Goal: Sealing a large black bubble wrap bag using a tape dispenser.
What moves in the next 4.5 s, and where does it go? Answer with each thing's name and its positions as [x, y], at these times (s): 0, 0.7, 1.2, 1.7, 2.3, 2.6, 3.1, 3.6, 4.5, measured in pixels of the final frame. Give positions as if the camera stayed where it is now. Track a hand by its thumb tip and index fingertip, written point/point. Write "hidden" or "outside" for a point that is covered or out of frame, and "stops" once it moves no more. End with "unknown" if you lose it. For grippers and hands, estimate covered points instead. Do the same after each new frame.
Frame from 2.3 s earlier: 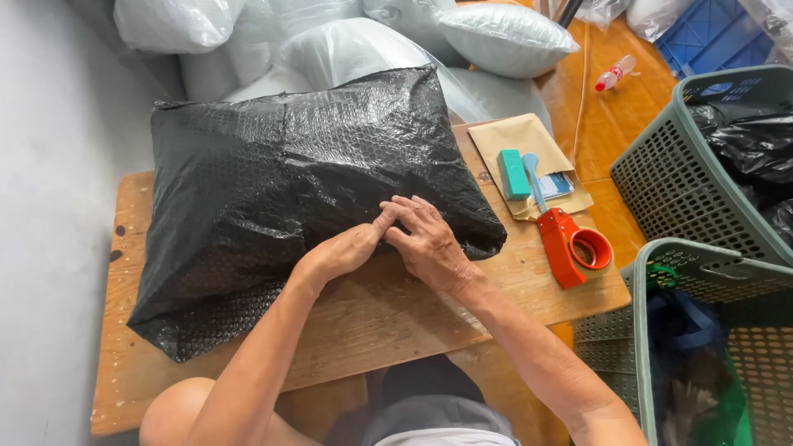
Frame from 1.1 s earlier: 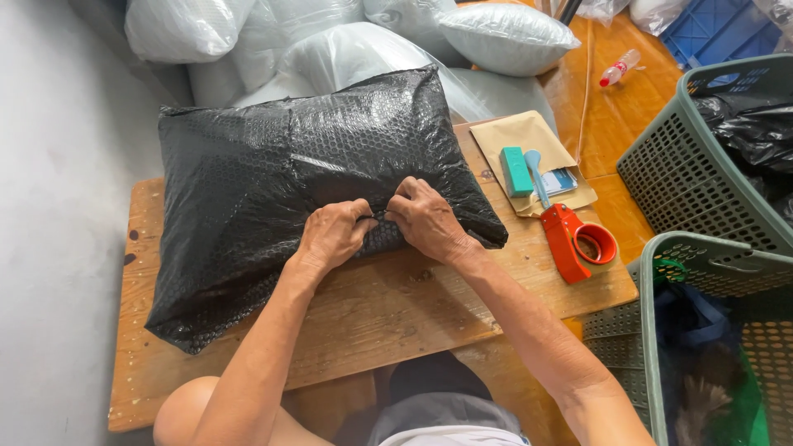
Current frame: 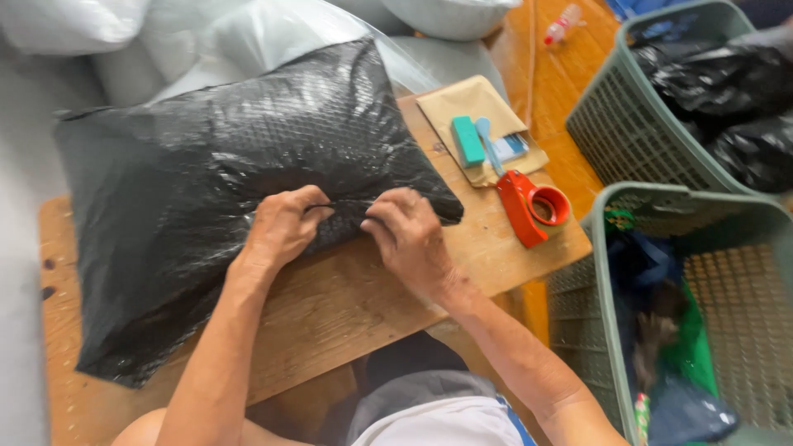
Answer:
large black bubble wrap bag: [242, 186] [309, 152] [304, 157] [242, 183] [226, 194] [229, 193] [231, 191] [234, 193] [245, 190]
small piece of clear tape: hidden hidden [522, 291] [470, 290] [335, 205] [336, 206] [332, 205] [330, 204] [337, 205]
right hand: [362, 220]/[369, 217] [523, 303]/[519, 300] [526, 297]/[538, 297] [485, 283]/[517, 263] [343, 202]/[331, 165] [342, 203]/[331, 163] [336, 205]/[330, 166] [336, 203]/[330, 170] [344, 205]/[339, 175]

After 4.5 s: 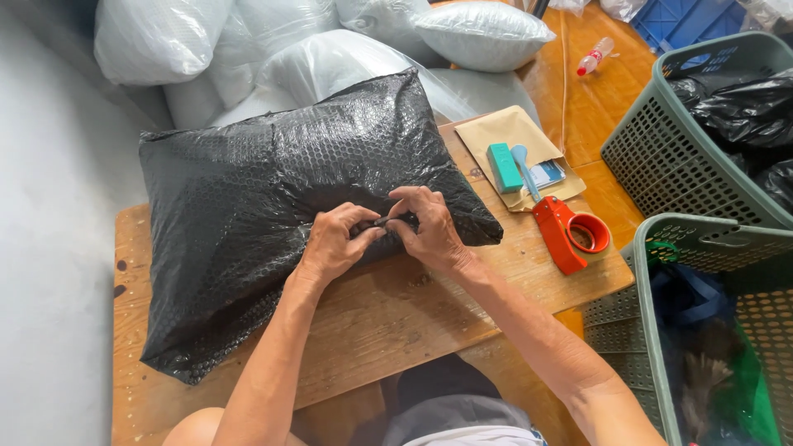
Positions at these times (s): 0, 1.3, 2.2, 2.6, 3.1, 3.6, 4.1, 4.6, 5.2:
left hand: [380, 229]/[380, 217] [357, 199]/[347, 203] [359, 199]/[349, 195] [373, 206]/[349, 198] [381, 222]/[351, 196] [367, 233]/[360, 228] [277, 283]/[281, 273] [258, 300]/[263, 299] [273, 312]/[262, 292]
right hand: [388, 224]/[387, 195] [374, 199]/[401, 181] [379, 234]/[397, 180] [384, 193]/[401, 185] [383, 218]/[400, 184] [388, 224]/[398, 193] [439, 227]/[443, 205] [317, 267]/[312, 260] [297, 291]/[300, 293]

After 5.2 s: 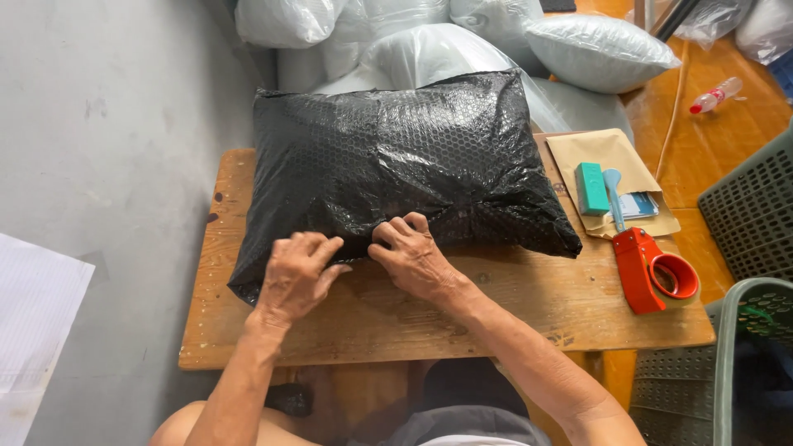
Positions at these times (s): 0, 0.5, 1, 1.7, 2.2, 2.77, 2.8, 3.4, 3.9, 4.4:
left hand: [345, 266]/[340, 245] [323, 260]/[278, 226] [379, 270]/[393, 269] [377, 277]/[373, 280] [388, 313]/[365, 292] [354, 296]/[357, 285] [354, 295]/[356, 286] [359, 260]/[357, 256] [356, 249]/[357, 252] [355, 253]/[358, 256]
right hand: [372, 252]/[373, 255] [401, 263]/[395, 268] [401, 272]/[398, 272] [390, 261]/[392, 266] [383, 256]/[393, 260] [381, 248]/[390, 251] [381, 249]/[390, 250] [377, 247]/[385, 247] [377, 302]/[371, 282] [374, 249]/[374, 235]

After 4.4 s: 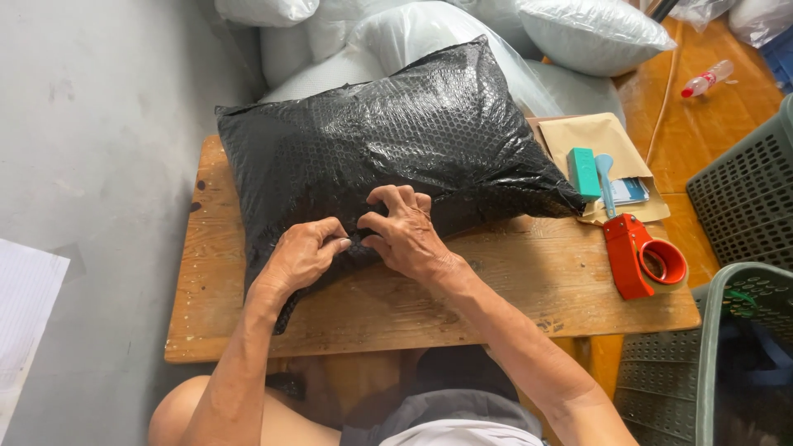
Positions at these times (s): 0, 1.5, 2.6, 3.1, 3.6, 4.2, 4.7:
large black bubble wrap bag: [382, 164] [397, 162] [422, 152] [388, 164] [371, 163] stops
small piece of clear tape: hidden hidden [640, 339] [517, 300] [364, 238] [359, 234] [359, 231]
left hand: [344, 245]/[346, 247] [356, 236]/[350, 240] [356, 234]/[349, 239] [364, 236]/[364, 234] [355, 235]/[359, 236] stops
right hand: [363, 240]/[362, 226] [560, 337]/[554, 341] [651, 346]/[668, 359] [527, 301]/[564, 270] [375, 240]/[366, 196] [368, 234]/[359, 193] [363, 234]/[362, 196]

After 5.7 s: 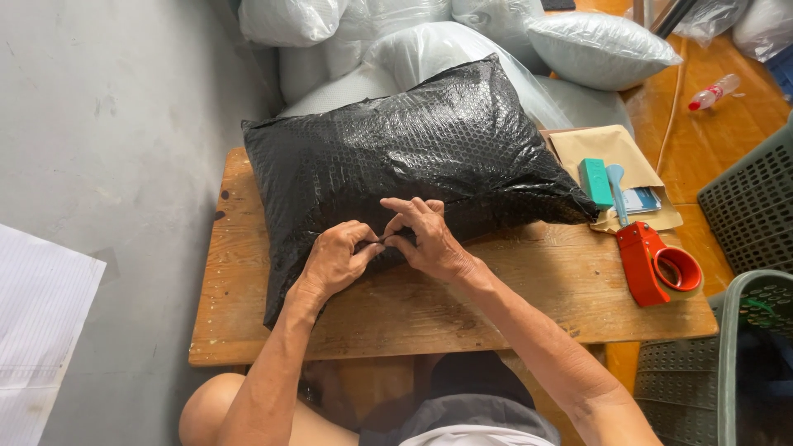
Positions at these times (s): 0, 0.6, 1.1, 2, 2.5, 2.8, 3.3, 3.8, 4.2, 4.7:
small piece of clear tape: [382, 240] [380, 238] [375, 229] [375, 221] [373, 232] [379, 233] [377, 234] [392, 233] [392, 233] hidden
left hand: [380, 249]/[378, 244] [378, 241]/[370, 243] [371, 239]/[354, 241] [368, 227]/[354, 239] [369, 227]/[354, 239] [380, 234]/[355, 238] [371, 237]/[354, 234] [355, 223]/[340, 226] [310, 217]/[274, 225] [380, 328]/[342, 303]
right hand: [385, 240]/[380, 202] [384, 233]/[388, 201] [379, 223]/[401, 186] [384, 209]/[396, 188] [381, 239]/[396, 192] [385, 240]/[396, 191] [385, 236]/[395, 193] [405, 211]/[411, 194] [449, 225]/[472, 184] [443, 294]/[442, 278]

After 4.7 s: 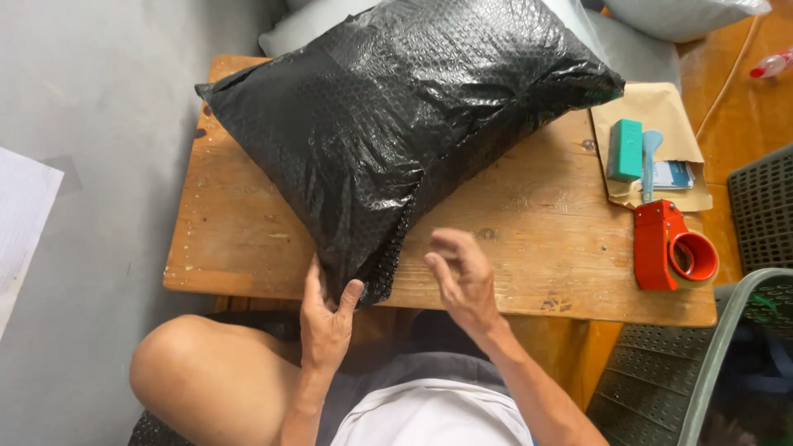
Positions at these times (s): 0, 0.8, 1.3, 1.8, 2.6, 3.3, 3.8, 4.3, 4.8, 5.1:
large black bubble wrap bag: [403, 111] [398, 128] [396, 123] [394, 120] [396, 120] [381, 123] stops
left hand: [356, 283]/[320, 249] [365, 287]/[314, 260] [367, 284]/[309, 257] [352, 284]/[337, 284] [356, 281]/[330, 281] [337, 299]/[341, 292] [348, 291]/[342, 294] [347, 285]/[333, 292] [340, 287]/[320, 279] [338, 290]/[319, 283]
right hand: [430, 255]/[432, 236] [388, 296]/[379, 287] [384, 302]/[379, 304] [364, 299]/[362, 307] [357, 297]/[353, 305] [335, 310]/[339, 310] [333, 281]/[353, 263] [343, 274]/[392, 242] [340, 267]/[394, 239] [386, 214]/[434, 197]

